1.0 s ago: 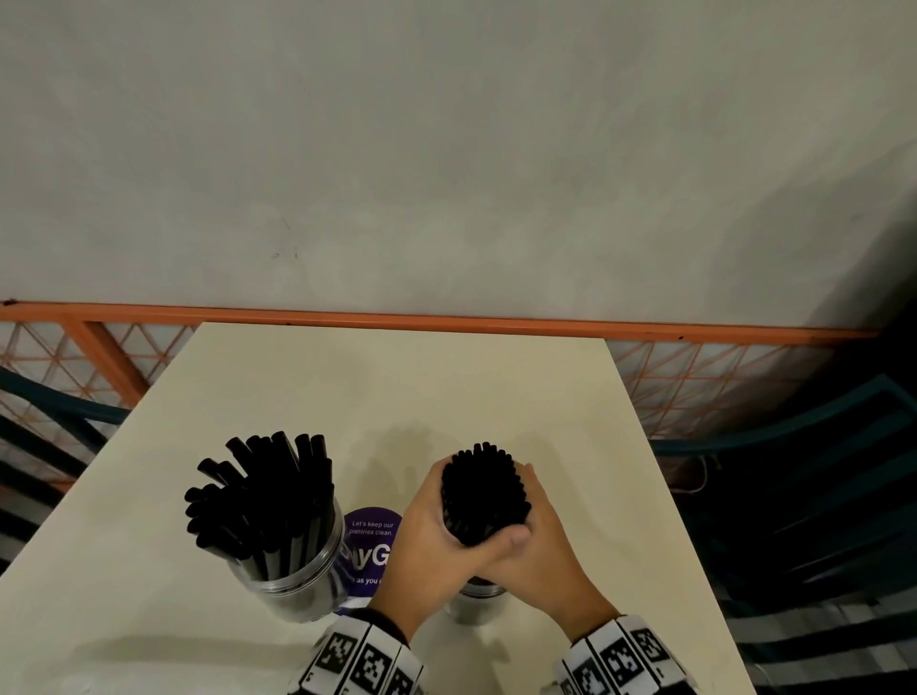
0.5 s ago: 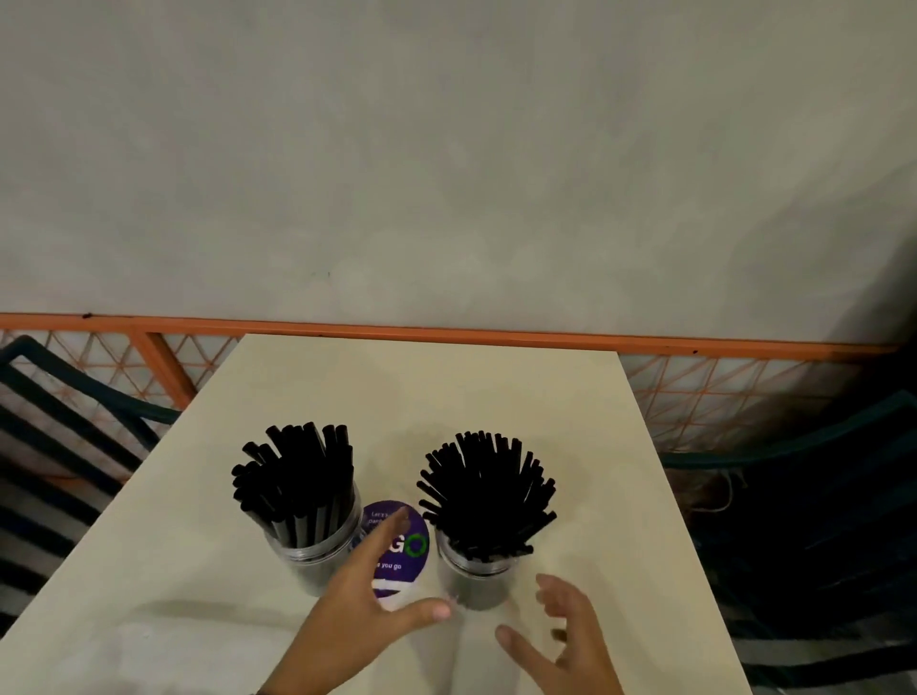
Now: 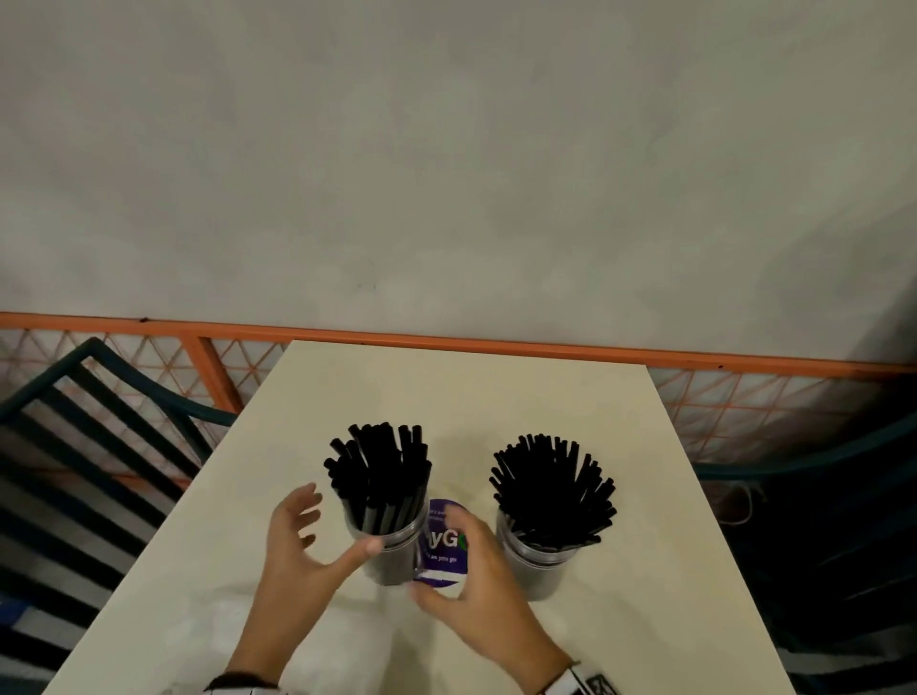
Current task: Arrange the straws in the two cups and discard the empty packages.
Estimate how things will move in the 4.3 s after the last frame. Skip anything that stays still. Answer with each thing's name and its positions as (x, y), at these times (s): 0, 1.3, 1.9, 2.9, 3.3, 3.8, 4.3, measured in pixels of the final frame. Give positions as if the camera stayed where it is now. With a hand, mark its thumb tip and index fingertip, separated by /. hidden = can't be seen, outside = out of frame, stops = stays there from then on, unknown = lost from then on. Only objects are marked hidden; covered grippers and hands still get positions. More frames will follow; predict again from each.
empty translucent plastic packaging: (315, 648) (315, 648) (315, 648) outside outside outside outside
left hand: (391, 549)/(330, 485) (401, 512)/(372, 429) (211, 675)/(218, 615) outside outside outside outside
right hand: (407, 586)/(436, 506) (349, 514)/(378, 435) (354, 672)/(346, 665) outside outside outside outside

